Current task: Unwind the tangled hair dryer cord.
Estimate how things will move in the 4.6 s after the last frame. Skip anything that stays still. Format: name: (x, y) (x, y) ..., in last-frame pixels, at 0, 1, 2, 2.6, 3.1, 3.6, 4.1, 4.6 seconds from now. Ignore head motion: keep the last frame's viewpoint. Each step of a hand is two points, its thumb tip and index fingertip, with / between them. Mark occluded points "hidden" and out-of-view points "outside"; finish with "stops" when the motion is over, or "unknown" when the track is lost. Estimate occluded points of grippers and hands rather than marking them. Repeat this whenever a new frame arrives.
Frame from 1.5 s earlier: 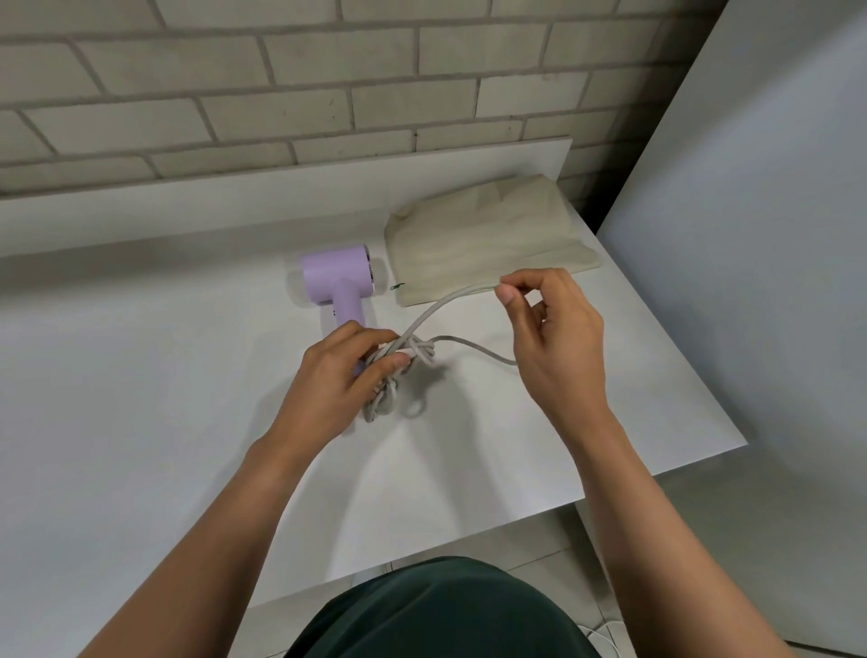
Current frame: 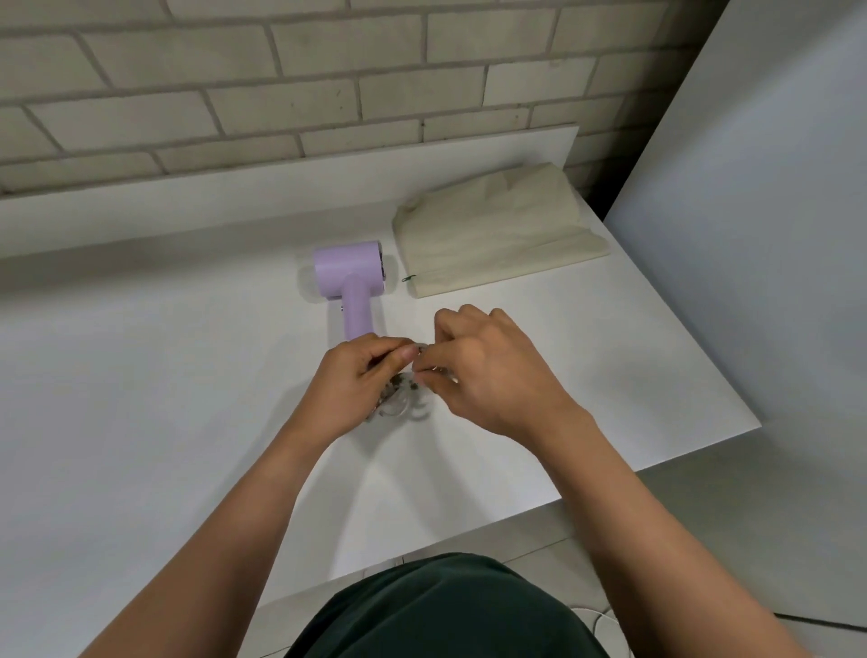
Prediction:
grey hair dryer cord: (401, 389) (426, 422) (424, 415) (427, 399) (425, 398) (434, 394) (432, 389) (435, 382)
left hand: (408, 345)/(426, 351) (424, 384)/(424, 366) (433, 403)/(428, 394) (426, 382)/(438, 370) (435, 377)/(439, 378) (425, 366)/(453, 373) (403, 347)/(428, 331) (415, 302)/(421, 304)
right hand: (426, 374)/(426, 378) (522, 264)/(521, 279) (610, 364)/(597, 371) (462, 381)/(456, 383) (459, 380)/(454, 380) (452, 369)/(441, 359) (447, 369)/(435, 370) (441, 358)/(433, 360)

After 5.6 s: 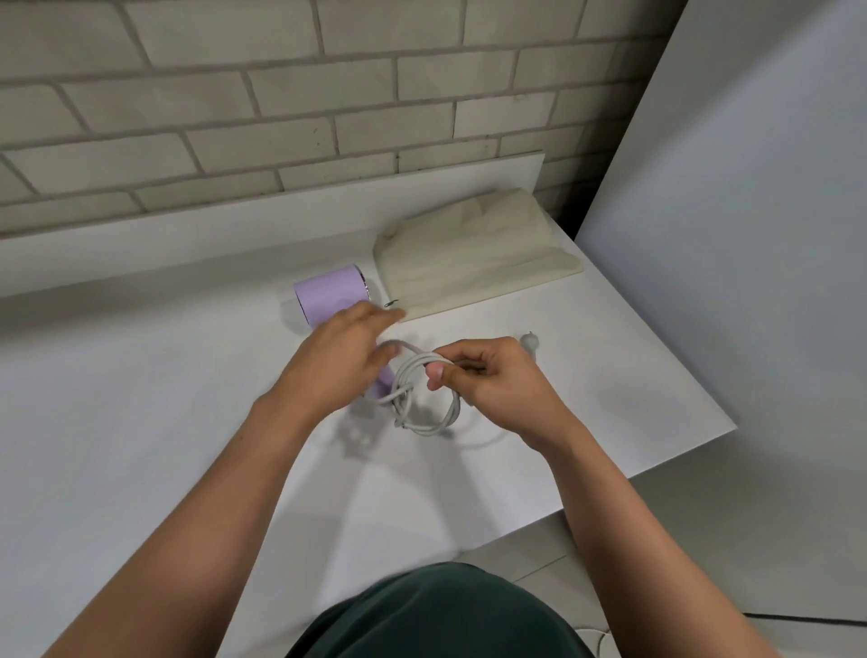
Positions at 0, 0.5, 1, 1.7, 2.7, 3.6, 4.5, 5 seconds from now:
grey hair dryer cord: (424, 391) (418, 383) (429, 398) (424, 402) (417, 394) (418, 412) (434, 458) (435, 452)
left hand: (393, 343)/(404, 322) (384, 325)/(393, 326) (421, 361)/(433, 355) (412, 369)/(424, 364) (383, 324)/(383, 334) (410, 368)/(425, 361) (388, 354)/(408, 356) (425, 375)/(440, 381)
right hand: (434, 366)/(426, 370) (435, 367)/(428, 356) (439, 373)/(433, 372) (438, 372)/(432, 379) (447, 375)/(437, 360) (442, 408)/(439, 380) (439, 419)/(436, 403) (454, 437)/(441, 423)

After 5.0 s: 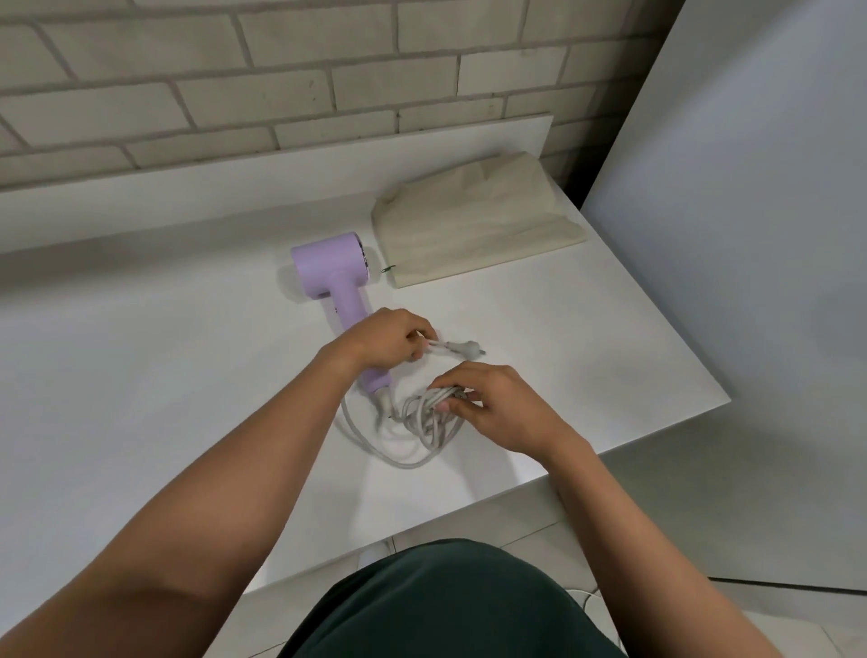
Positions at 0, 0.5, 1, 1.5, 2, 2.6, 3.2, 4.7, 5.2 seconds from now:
grey hair dryer cord: (427, 415) (436, 399) (422, 380) (410, 382) (405, 369) (396, 347) (393, 366) (391, 369) (412, 346)
left hand: (419, 340)/(435, 346) (402, 398)/(407, 362) (414, 376)/(423, 359) (390, 381)/(400, 355) (387, 351)/(414, 347) (380, 334)/(399, 325) (381, 355)/(400, 335) (382, 347)/(393, 327) (396, 314)/(408, 309)
right hand: (445, 401)/(433, 386) (453, 384)/(442, 371) (443, 420)/(445, 385) (483, 356)/(473, 353) (469, 326)/(467, 327) (508, 319)/(500, 323) (465, 393)/(455, 378) (488, 324)/(476, 332) (485, 341)/(474, 327)

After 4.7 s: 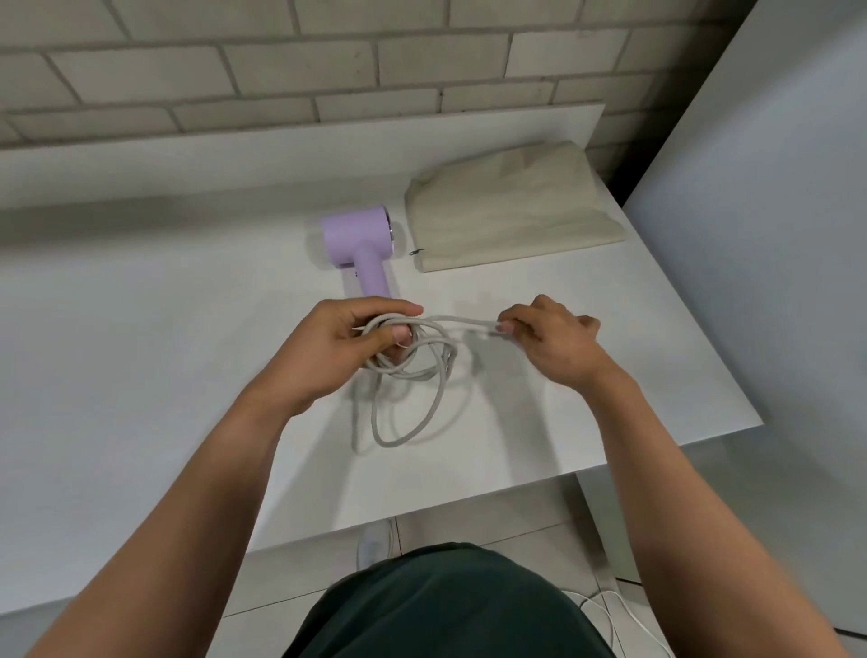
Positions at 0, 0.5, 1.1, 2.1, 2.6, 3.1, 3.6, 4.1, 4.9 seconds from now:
grey hair dryer cord: (409, 353) (432, 332) (434, 316) (445, 346) (455, 336) (451, 314) (451, 329) (450, 305) (451, 328)
purple hair dryer: (363, 246) (363, 246) (363, 237) (369, 235) (371, 228) (366, 214) (405, 271) stops
left hand: (402, 330)/(415, 311) (419, 298)/(431, 294) (418, 302)/(426, 295) (430, 302)/(453, 306) (452, 297)/(476, 275) (445, 223)/(448, 228) (462, 286)/(492, 262) (447, 188)/(451, 182) (405, 269)/(426, 226)
right hand: (512, 318)/(499, 324) (507, 335)/(497, 320) (490, 330)/(479, 324) (464, 326)/(479, 329) (483, 319)/(487, 328) (467, 304)/(456, 303) (463, 307)/(457, 308) (471, 292)/(452, 313) (458, 311)/(455, 336)

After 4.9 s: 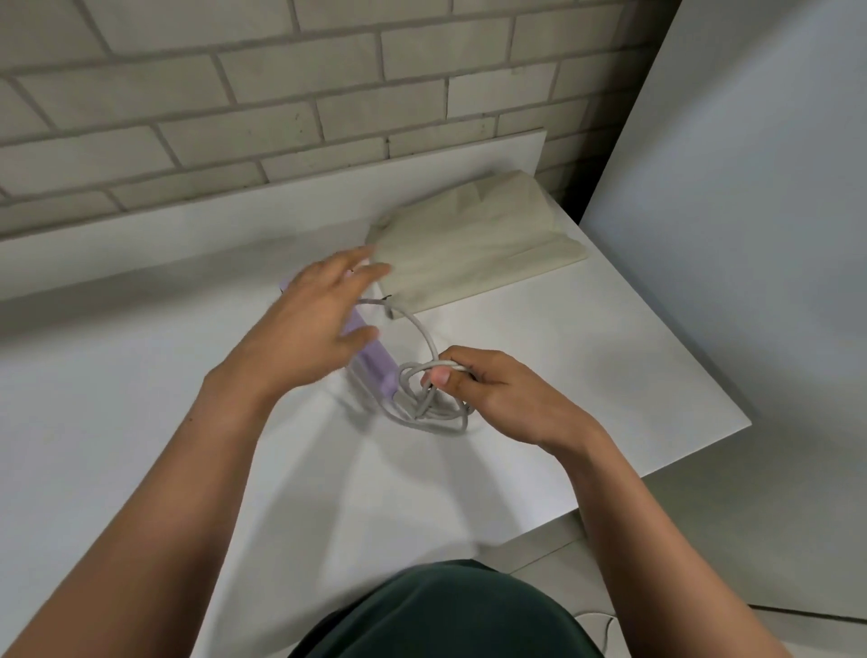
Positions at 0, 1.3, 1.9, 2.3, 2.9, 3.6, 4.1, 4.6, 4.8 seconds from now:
grey hair dryer cord: (428, 387) (446, 349) (444, 347) (449, 339) (445, 339) (448, 335) (440, 344) (450, 346) (453, 345)
purple hair dryer: (363, 341) (323, 280) (315, 290) stops
left hand: (372, 329)/(388, 281) (379, 299)/(395, 298) (429, 264)/(439, 278) (410, 354)/(420, 333) (433, 378)/(441, 347) (425, 348)/(420, 320) (423, 367)/(419, 337) (413, 338)/(418, 330) (435, 366)/(419, 344)
right hand: (433, 368)/(433, 395) (468, 324)/(450, 321) (463, 327)/(476, 347) (477, 313)/(486, 329) (468, 313)/(475, 330) (481, 308)/(473, 318) (472, 320)/(462, 328) (471, 324)/(473, 331) (477, 318)/(479, 321)

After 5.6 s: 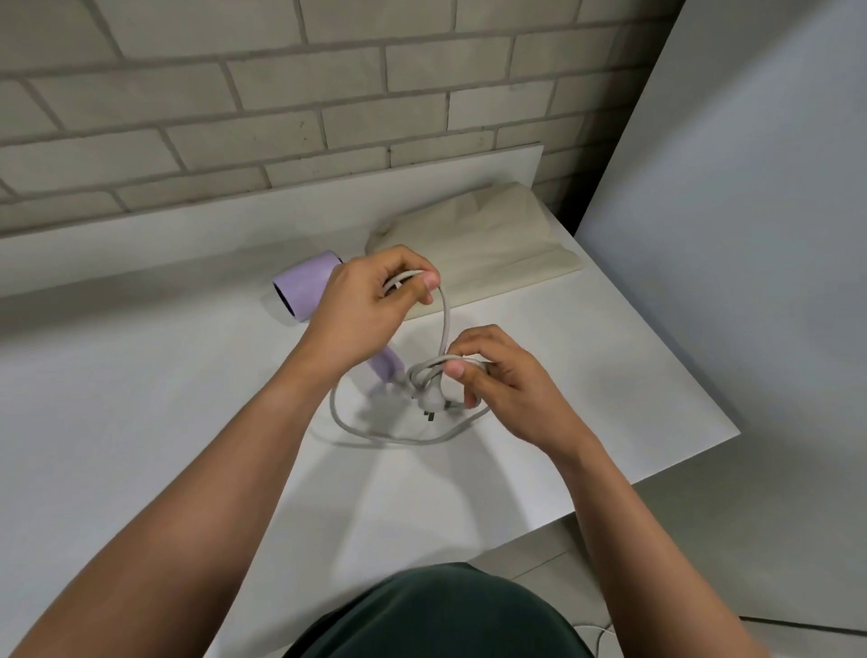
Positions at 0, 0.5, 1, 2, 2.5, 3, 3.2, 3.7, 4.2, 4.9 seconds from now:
grey hair dryer cord: (433, 377) (458, 381) (443, 391) (405, 364) (402, 380) (414, 384) (413, 398) (419, 396) (428, 387) (429, 393)
purple hair dryer: (310, 286) (347, 315) (301, 294) stops
left hand: (431, 275)/(432, 281) (326, 271)/(339, 274) (313, 378)/(322, 384) (392, 342)/(399, 314) (418, 368)/(426, 340) (421, 334)/(429, 334) (412, 356)/(418, 367) (387, 305)/(387, 319) (426, 284)/(421, 282) (419, 296)/(400, 309)
right hand: (450, 362)/(444, 362) (497, 343)/(492, 358) (471, 341)/(467, 347) (459, 373)/(460, 358) (433, 365)/(437, 351) (437, 353)/(443, 344) (434, 372)/(435, 363) (443, 375)/(441, 376) (453, 362)/(445, 371) (452, 375)/(439, 376)

